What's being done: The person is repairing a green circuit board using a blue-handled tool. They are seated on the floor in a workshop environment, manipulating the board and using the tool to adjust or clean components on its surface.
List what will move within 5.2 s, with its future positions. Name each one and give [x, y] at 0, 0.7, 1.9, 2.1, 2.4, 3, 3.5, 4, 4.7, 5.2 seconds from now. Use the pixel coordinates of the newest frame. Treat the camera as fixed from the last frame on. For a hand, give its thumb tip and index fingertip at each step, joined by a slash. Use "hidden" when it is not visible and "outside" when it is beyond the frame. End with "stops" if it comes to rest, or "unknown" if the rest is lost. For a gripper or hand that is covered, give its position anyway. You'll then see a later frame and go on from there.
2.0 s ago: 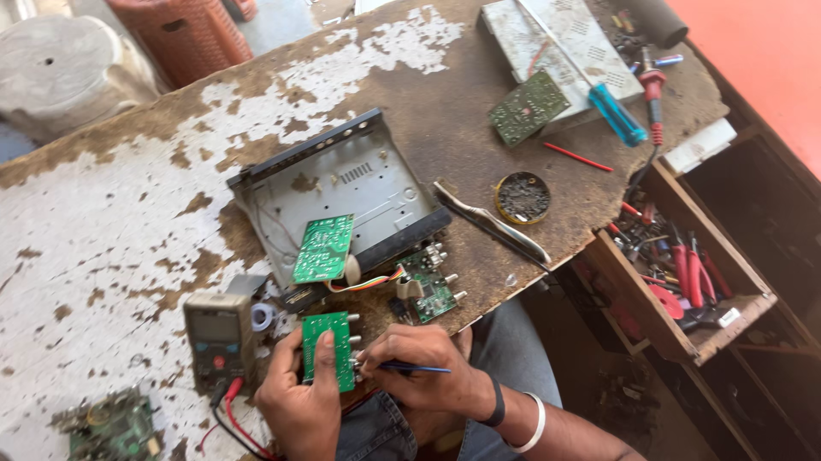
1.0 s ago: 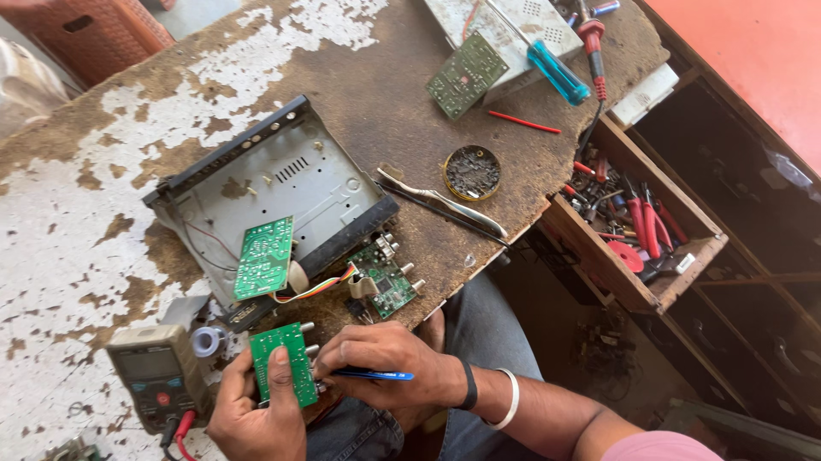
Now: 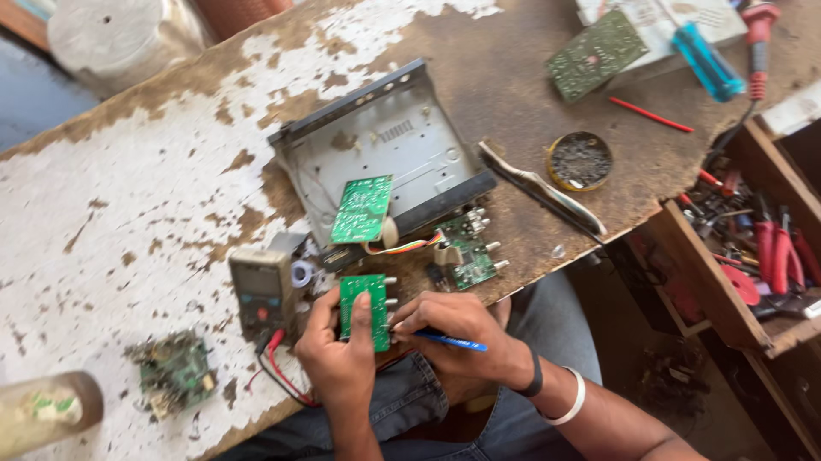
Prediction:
green circuit board with metal connectors: [364, 312] [349, 306] [350, 304] [352, 304] stops
blue-handled tweezers: [443, 338] [430, 326] [422, 331] [427, 325] [431, 318] [428, 321] [430, 321] [436, 309] [441, 306] [436, 299]
left hand: [366, 298]/[350, 292] [352, 293]/[340, 285] [350, 293]/[342, 290] [353, 294]/[344, 294] [354, 293]/[344, 296] [354, 295]/[345, 297] [353, 297]/[345, 297] [356, 296]/[348, 298] stops
right hand: [402, 346]/[406, 333] [388, 323]/[401, 316] [378, 329]/[394, 322] [384, 327]/[398, 319] [389, 323]/[403, 314] [385, 322]/[399, 316] [387, 323]/[400, 317] [394, 320]/[416, 307] [404, 317]/[423, 302] [398, 314]/[422, 297]

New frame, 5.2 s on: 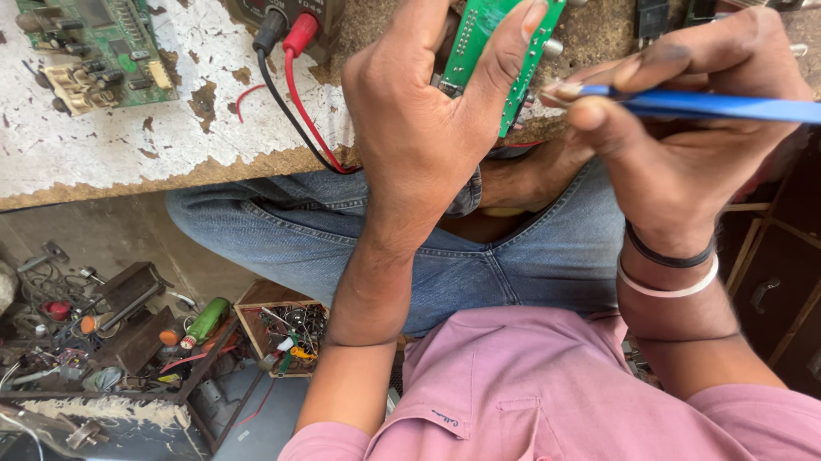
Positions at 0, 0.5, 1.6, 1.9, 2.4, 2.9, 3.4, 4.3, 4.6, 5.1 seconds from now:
blue-handled tweezers: [693, 105] [647, 136] [634, 156] [630, 160] [635, 159] [632, 163] [623, 174] [623, 169] [622, 174] [616, 176]
left hand: [531, 11]/[491, 27] [526, 22]/[479, 43] [532, 16]/[486, 32] [529, 14]/[487, 25] [537, 12]/[493, 9] [538, 19]/[492, 31] [540, 19]/[488, 36] [537, 17]/[486, 44] [536, 20]/[488, 41] [535, 17]/[484, 48]
right hand: [576, 99]/[639, 83] [555, 112]/[578, 85] [546, 112]/[576, 106] [543, 117]/[569, 107] [546, 117]/[569, 109] [549, 119]/[567, 111] [539, 128]/[556, 123] stops

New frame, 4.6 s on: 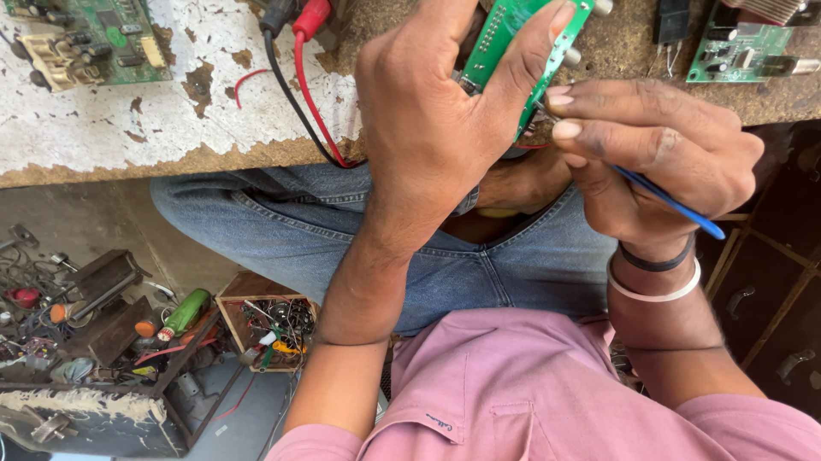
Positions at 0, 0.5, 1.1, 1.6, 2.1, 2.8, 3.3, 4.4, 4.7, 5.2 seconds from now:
blue-handled tweezers: [636, 179] [629, 182] [633, 168] [638, 170] [633, 173] [630, 175] [635, 173] [641, 166] [628, 172] [644, 165]

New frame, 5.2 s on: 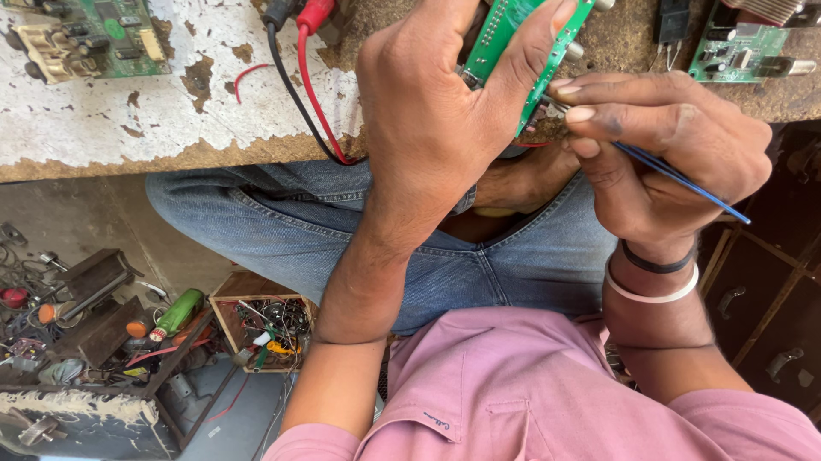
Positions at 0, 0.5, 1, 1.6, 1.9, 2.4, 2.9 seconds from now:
green circuit board with metal connectors: [527, 50] [527, 51] [536, 42] [539, 44] [524, 38] [520, 37] outside
blue-handled tweezers: [649, 160] [652, 161] [677, 192] [678, 194] [679, 194] outside hidden
left hand: [564, 9]/[511, 29] [570, 5]/[507, 42] [565, 14]/outside [588, 13]/outside [570, 3]/outside outside outside
right hand: [570, 124]/[583, 117] [566, 128]/[588, 118] [577, 132]/[586, 127] [626, 171]/[653, 151] [631, 178]/[668, 150] outside outside

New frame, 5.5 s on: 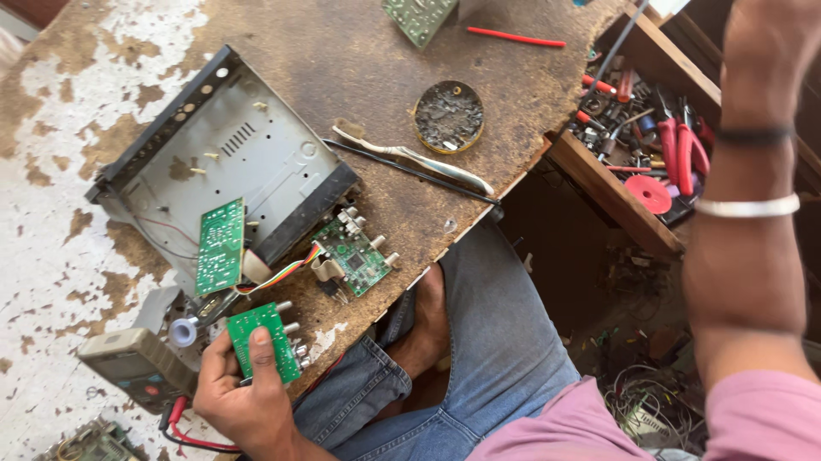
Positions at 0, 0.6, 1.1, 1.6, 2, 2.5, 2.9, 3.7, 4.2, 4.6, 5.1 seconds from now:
green circuit board with metal connectors: [264, 346] [272, 340] [288, 325] [304, 315] [318, 306] [296, 342] [298, 341] [293, 342] [297, 340] stops
blue-handled tweezers: hidden [466, 313] [350, 342] [368, 351] [401, 335] [377, 369] [372, 371] [375, 369] [371, 380] [372, 375] [374, 368]
left hand: [260, 330]/[243, 327] [304, 334]/[256, 321] [292, 322]/[269, 308] unknown
right hand: outside [430, 330]/[409, 298] [320, 362]/[300, 342] [348, 367]/[332, 356] [359, 326]/[356, 326] [345, 363]/[347, 361] [343, 365]/[344, 364] [346, 364]/[348, 360] [350, 372]/[347, 369] [349, 373]/[352, 363] [350, 367]/[355, 353]

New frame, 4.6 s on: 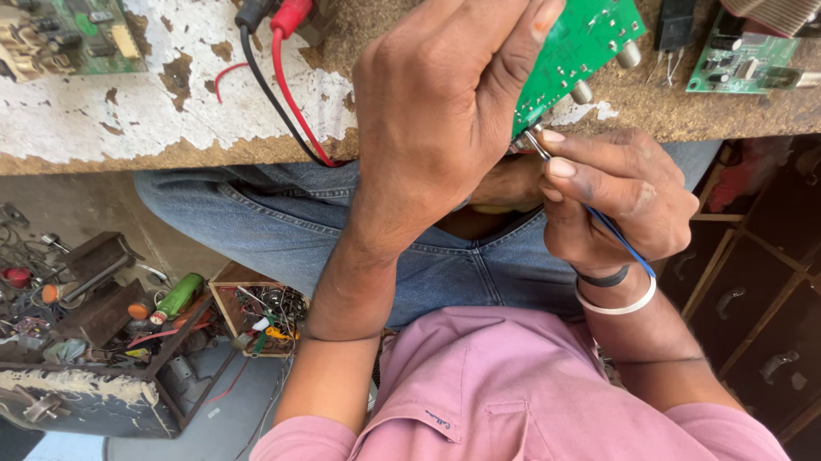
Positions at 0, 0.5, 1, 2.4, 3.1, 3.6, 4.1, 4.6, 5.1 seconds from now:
green circuit board with metal connectors: [562, 54] [559, 56] [558, 57] [554, 63] [561, 61] [552, 39] [559, 36] stops
blue-handled tweezers: [594, 211] [601, 203] stops
left hand: [527, 37]/[537, 5] [538, 26]/[529, 21] [546, 24]/[526, 36] [539, 30]/[512, 51] [545, 24]/[516, 46] [533, 12]/outside [531, 12]/outside [536, 4]/outside [531, 7]/outside
right hand: [538, 172]/[560, 164] [547, 165]/[570, 152] [543, 164]/[568, 145] [548, 166]/[571, 150] [546, 167]/[569, 152] [543, 162]/[566, 145] [544, 153]/[565, 142] stops

